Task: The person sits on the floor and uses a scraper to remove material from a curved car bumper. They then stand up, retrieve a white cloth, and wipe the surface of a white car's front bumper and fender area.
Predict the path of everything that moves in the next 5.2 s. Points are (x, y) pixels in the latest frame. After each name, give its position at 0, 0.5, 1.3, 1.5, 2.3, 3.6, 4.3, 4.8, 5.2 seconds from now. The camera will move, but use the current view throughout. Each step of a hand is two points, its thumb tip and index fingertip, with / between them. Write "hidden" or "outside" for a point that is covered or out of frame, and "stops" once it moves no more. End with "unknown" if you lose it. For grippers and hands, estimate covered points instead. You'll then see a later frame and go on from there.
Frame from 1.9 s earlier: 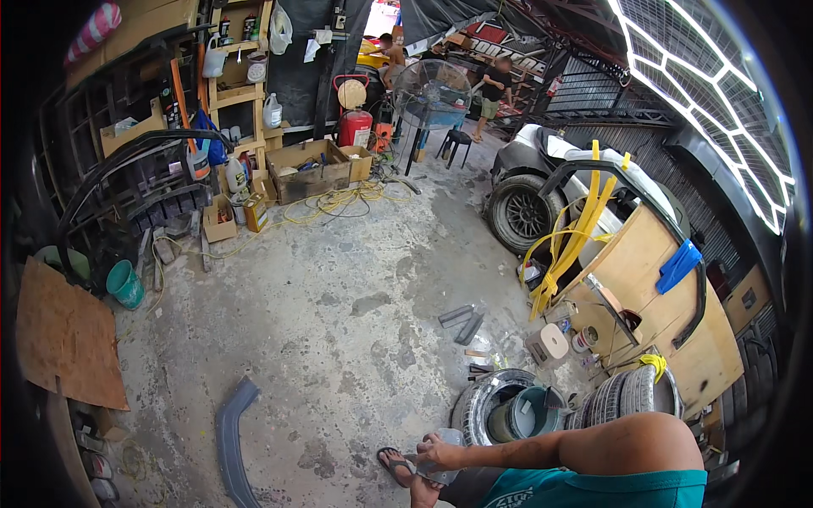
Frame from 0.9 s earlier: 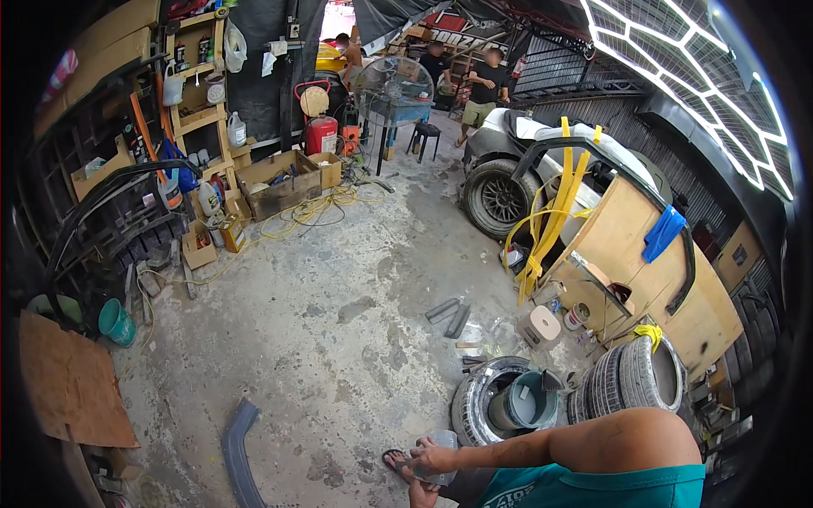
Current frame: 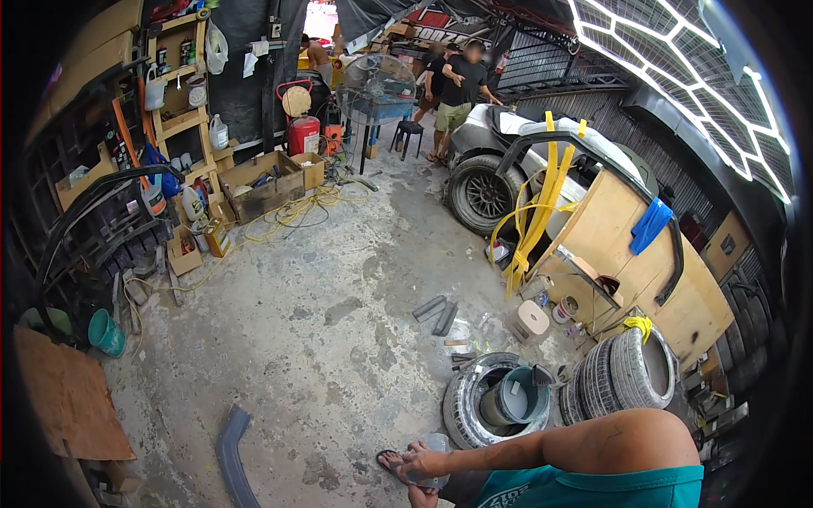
wide gray curved fender flare: (433, 480) (438, 478) outside outside outside (424, 473) (472, 477) stops
dark gray sandpaper sheet: (436, 443) (431, 446) (423, 452) (425, 453) (396, 481) outside outside outside (213, 378)
left hand: (409, 473)/(419, 474) (412, 475)/(417, 477) (384, 495)/(392, 492) (386, 489)/(391, 491) (399, 507)/(402, 501) outside outside outside (197, 370)/(204, 385)
right hand: (419, 478)/(403, 472) (423, 478)/(402, 474) (419, 485)/(404, 486) (416, 490)/(405, 486) (408, 495)/(408, 489) outside outside outside (214, 377)/(210, 362)

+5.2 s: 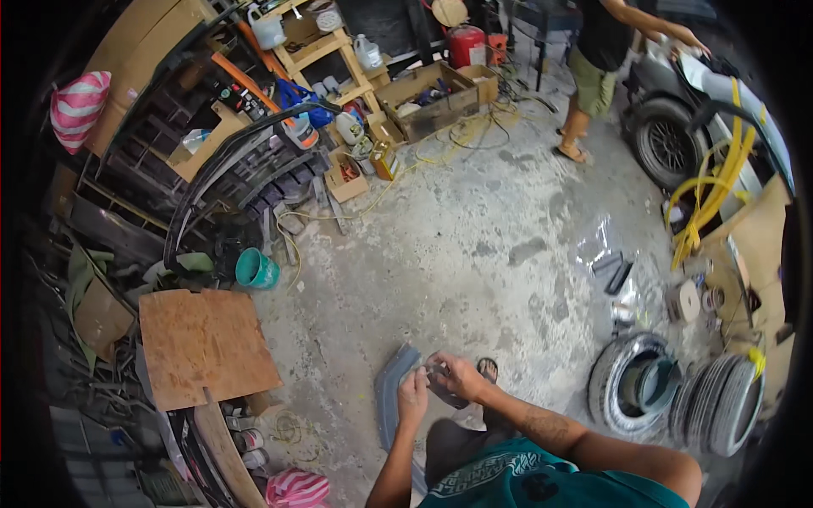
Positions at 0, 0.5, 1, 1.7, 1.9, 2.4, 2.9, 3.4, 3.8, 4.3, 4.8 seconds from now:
dark gray sandpaper sheet: (443, 386) (474, 189) (297, 186) (226, 449) (230, 475) (236, 466) (236, 472) hidden hidden hidden hidden
left hand: (421, 373)/(424, 382) (336, 206)/(344, 217) (351, 334)/(351, 328) (321, 457)/(319, 455) (319, 481)/(317, 477) outside (315, 449)/(317, 441) (284, 372)/(285, 372) (262, 307)/(262, 308) (304, 249)/(304, 255) (336, 189)/(341, 191)
right hand: (439, 378)/(436, 362) (485, 167)/(484, 162) (290, 180)/(284, 182) (226, 438)/(224, 439) (233, 465)/(231, 467) (244, 457)/(242, 461) (255, 440)/(256, 439) (271, 476)/(278, 475) (316, 404)/(313, 399) (355, 330)/(353, 337) (390, 267)/(396, 272)

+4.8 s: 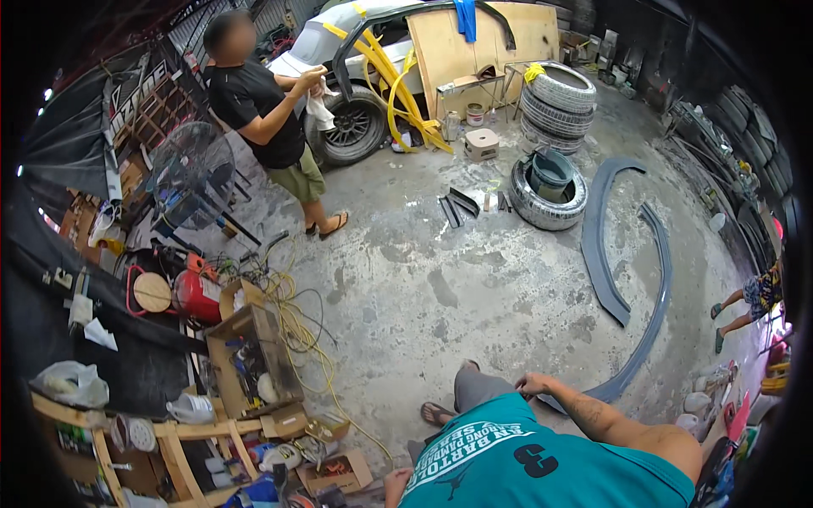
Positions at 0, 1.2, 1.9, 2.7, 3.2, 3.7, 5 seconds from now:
yellow utility knife: hidden hidden (199, 413) (205, 428) (195, 411) (278, 359) (411, 184)
left hand: (409, 473)/(408, 468) (231, 457)/(231, 457) (192, 415)/(193, 415) (202, 425)/(205, 426) (193, 414)/(192, 416) (276, 364)/(278, 368) (401, 175)/(395, 186)
right hand: (514, 395)/(513, 391) (292, 332)/(296, 333) (197, 408)/(199, 405) (204, 416)/(203, 409) (157, 322)/(167, 326) (112, 247)/(125, 249) (432, 180)/(431, 184)

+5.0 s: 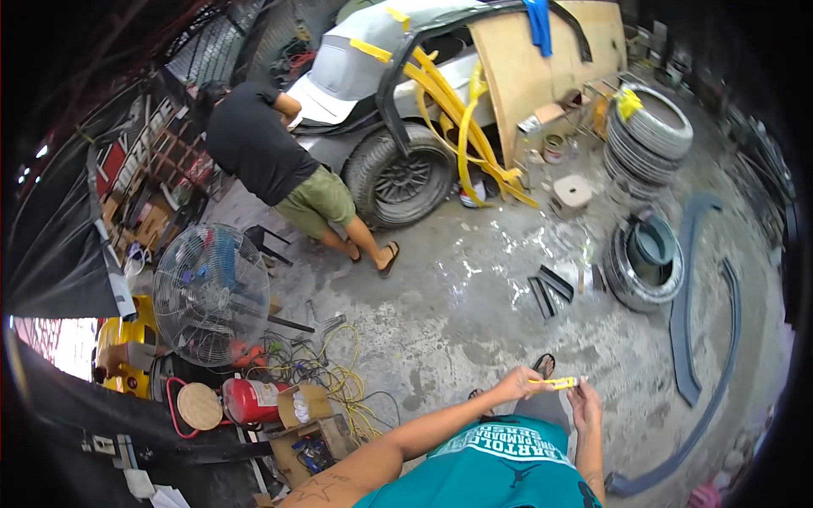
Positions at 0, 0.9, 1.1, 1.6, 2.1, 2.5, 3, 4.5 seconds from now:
yellow utility knife: (555, 382) (528, 303) (527, 302) (521, 306) (426, 365) (399, 361) (401, 260) (369, 264)
left hand: (550, 388)/(537, 394) (529, 307)/(531, 310) (522, 308)/(520, 323) (522, 310)/(513, 311) (435, 360)/(429, 371) (404, 357)/(404, 364) (402, 257)/(400, 266) (368, 257)/(372, 263)
right hand: (583, 380)/(579, 383) (541, 280)/(543, 283) (539, 281)/(540, 284) (540, 285)/(540, 293) (574, 309)/(574, 313) (511, 275)/(514, 281) (444, 197)/(447, 204) (342, 110)/(343, 118)

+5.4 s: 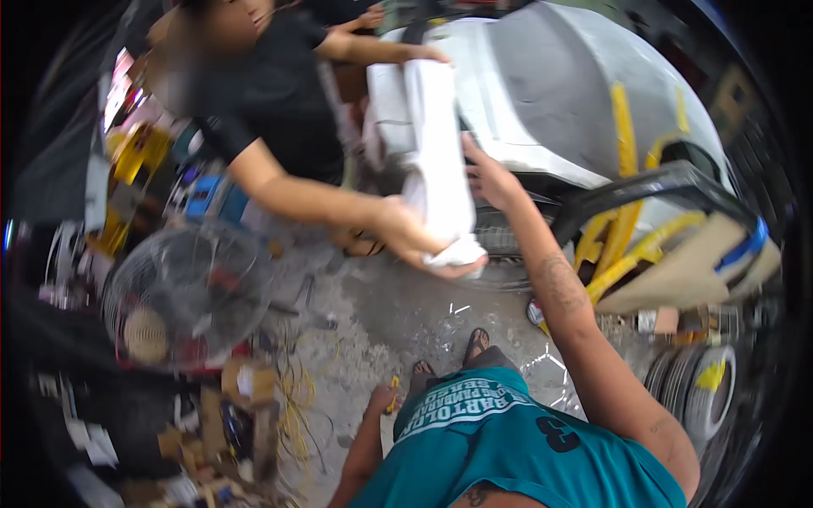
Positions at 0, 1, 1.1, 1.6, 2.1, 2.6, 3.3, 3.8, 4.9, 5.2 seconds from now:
yellow utility knife: (393, 386) (326, 431) (361, 424) (439, 369) (580, 369) (580, 367) (539, 418) (559, 413) (616, 401) (633, 364)
white cloth: (438, 165) (507, 253) (511, 264) (588, 332) (586, 426) (586, 421) (556, 447) (567, 411) (598, 469) (611, 437)
left hand: (397, 387)/(398, 393) (315, 409)/(323, 419) (360, 406)/(363, 414) (457, 381)/(457, 374) (586, 393)/(580, 385) (580, 390)/(581, 386) (531, 423)/(535, 415) (552, 419)/(546, 413) (615, 416)/(621, 413) (641, 372)/(641, 370)
right hand: (469, 139)/(464, 159) (557, 180)/(543, 177) (572, 189)/(560, 184) (601, 326)/(589, 309) (610, 421)/(612, 409) (592, 425)/(594, 418) (565, 432)/(575, 409) (571, 436)/(580, 410) (609, 483)/(618, 457) (641, 442)/(637, 444)

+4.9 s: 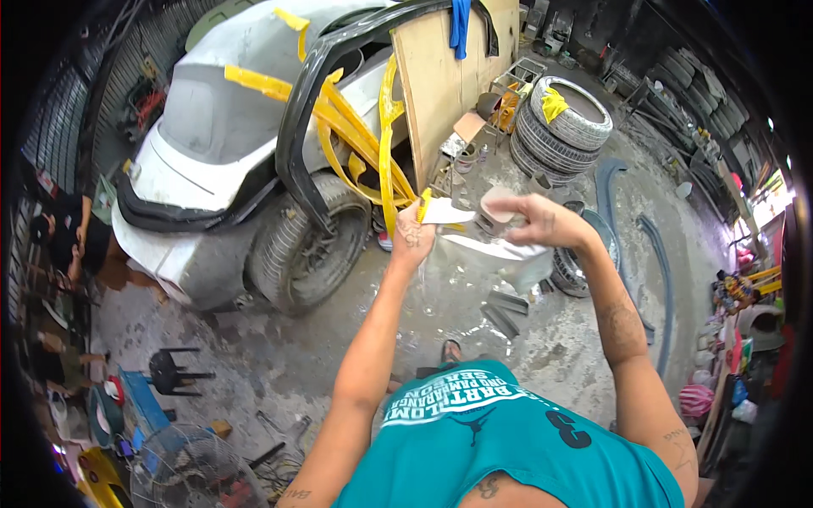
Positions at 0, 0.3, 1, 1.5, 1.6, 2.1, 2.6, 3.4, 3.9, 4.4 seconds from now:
yellow utility knife: (423, 203) (409, 171) (284, 223) (161, 200) (222, 166) (227, 494) outside outside outside outside
white cloth: (489, 248) (472, 221) (460, 275) (557, 297) (572, 286) (444, 393) (428, 455) outside outside outside
left hand: (438, 209)/(442, 202) (423, 165)/(425, 165) (296, 208)/(307, 217) (173, 193)/(180, 202) (243, 156)/(245, 177) (222, 472)/(253, 481) outside outside outside outside
right hand: (515, 241)/(490, 221) (503, 189)/(499, 194) (514, 301)/(522, 302) (649, 310)/(655, 310) (636, 315)/(640, 314) (450, 382)/(438, 372) (400, 494)/(393, 499) outside outside outside

